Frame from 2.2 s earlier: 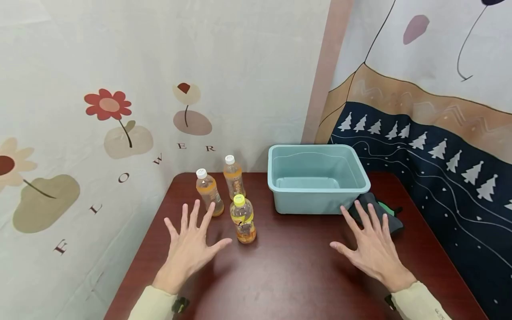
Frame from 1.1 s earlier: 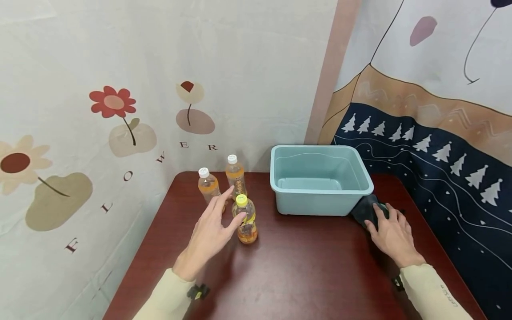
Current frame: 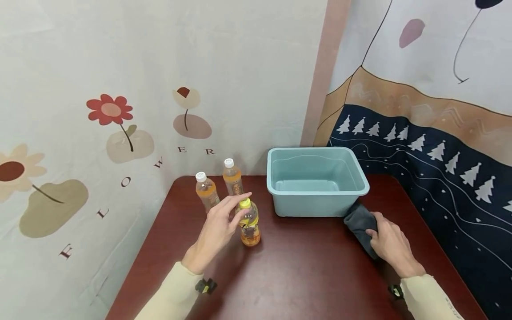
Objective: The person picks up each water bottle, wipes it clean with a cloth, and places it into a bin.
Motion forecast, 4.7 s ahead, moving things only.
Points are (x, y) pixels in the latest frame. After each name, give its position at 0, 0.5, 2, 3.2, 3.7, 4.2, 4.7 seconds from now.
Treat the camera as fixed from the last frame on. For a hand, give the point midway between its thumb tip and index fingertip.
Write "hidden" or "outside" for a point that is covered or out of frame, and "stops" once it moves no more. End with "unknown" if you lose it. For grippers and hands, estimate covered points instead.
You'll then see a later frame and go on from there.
yellow-capped tea bottle: (250, 225) (254, 225) (261, 230) (262, 227) (263, 228) (263, 228) (261, 233)
dark gray cloth: (361, 225) (340, 232) (274, 232) (283, 252) (284, 253) (283, 240) (279, 234)
left hand: (243, 203) (248, 204) (257, 210) (255, 212) (254, 214) (255, 213) (257, 210)
right hand: (365, 223) (339, 227) (263, 214) (267, 233) (267, 232) (266, 217) (262, 211)

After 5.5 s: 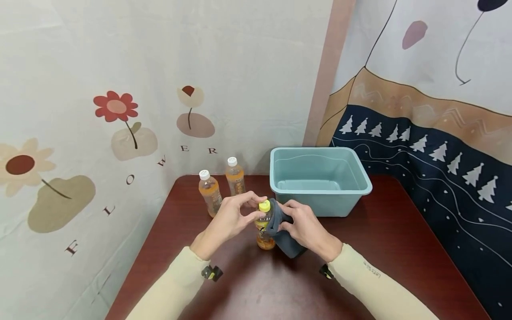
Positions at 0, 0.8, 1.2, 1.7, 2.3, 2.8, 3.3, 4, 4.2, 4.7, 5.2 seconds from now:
dark gray cloth: (284, 235) (287, 253) (288, 249) (286, 234) (279, 227) (281, 234) (287, 250) (287, 253) (286, 247) (285, 233) (284, 232)
right hand: (269, 215) (272, 238) (270, 228) (268, 210) (262, 211) (266, 215) (269, 234) (269, 233) (271, 225) (267, 212) (267, 211)

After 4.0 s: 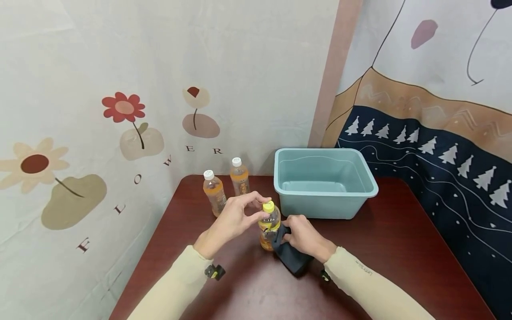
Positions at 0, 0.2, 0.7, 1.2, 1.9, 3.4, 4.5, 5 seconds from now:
dark gray cloth: (290, 254) (290, 249) (288, 235) (288, 233) (299, 232) (291, 249) (293, 240) (288, 233)
right hand: (273, 234) (274, 226) (271, 213) (271, 213) (283, 214) (276, 235) (274, 221) (268, 217)

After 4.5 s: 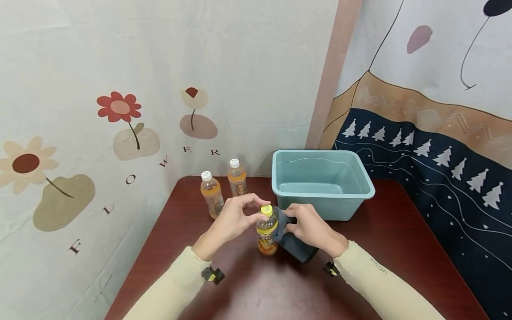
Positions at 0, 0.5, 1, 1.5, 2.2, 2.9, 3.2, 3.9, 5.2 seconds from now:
dark gray cloth: (292, 242) (287, 235) (284, 238) (292, 248) (291, 259) (293, 246) (291, 238) (290, 237) (291, 259)
right hand: (273, 222) (267, 219) (267, 222) (272, 233) (272, 246) (271, 228) (269, 219) (269, 220) (270, 245)

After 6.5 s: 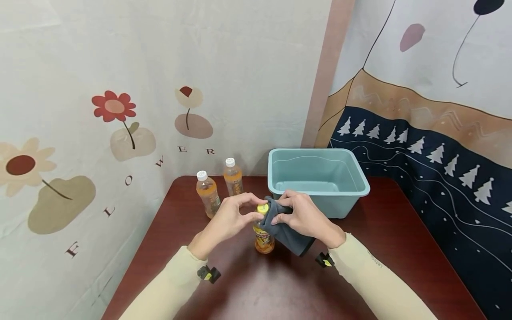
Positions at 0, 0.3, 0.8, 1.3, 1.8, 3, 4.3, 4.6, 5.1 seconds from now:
dark gray cloth: (286, 232) (288, 232) (298, 227) (295, 231) (286, 232) (290, 255) (289, 232) (290, 235) (292, 245)
right hand: (264, 215) (267, 216) (280, 212) (275, 210) (266, 216) (270, 243) (266, 216) (269, 219) (270, 228)

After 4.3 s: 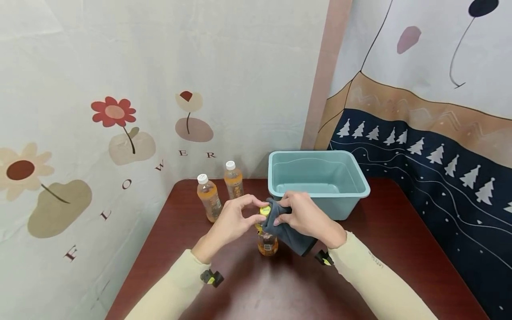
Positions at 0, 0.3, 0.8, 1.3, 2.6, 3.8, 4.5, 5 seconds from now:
dark gray cloth: (290, 234) (291, 237) (293, 247) (292, 259) (286, 237) (290, 260) (291, 253) (291, 238)
right hand: (266, 219) (270, 221) (270, 230) (270, 244) (264, 221) (273, 247) (268, 236) (268, 223)

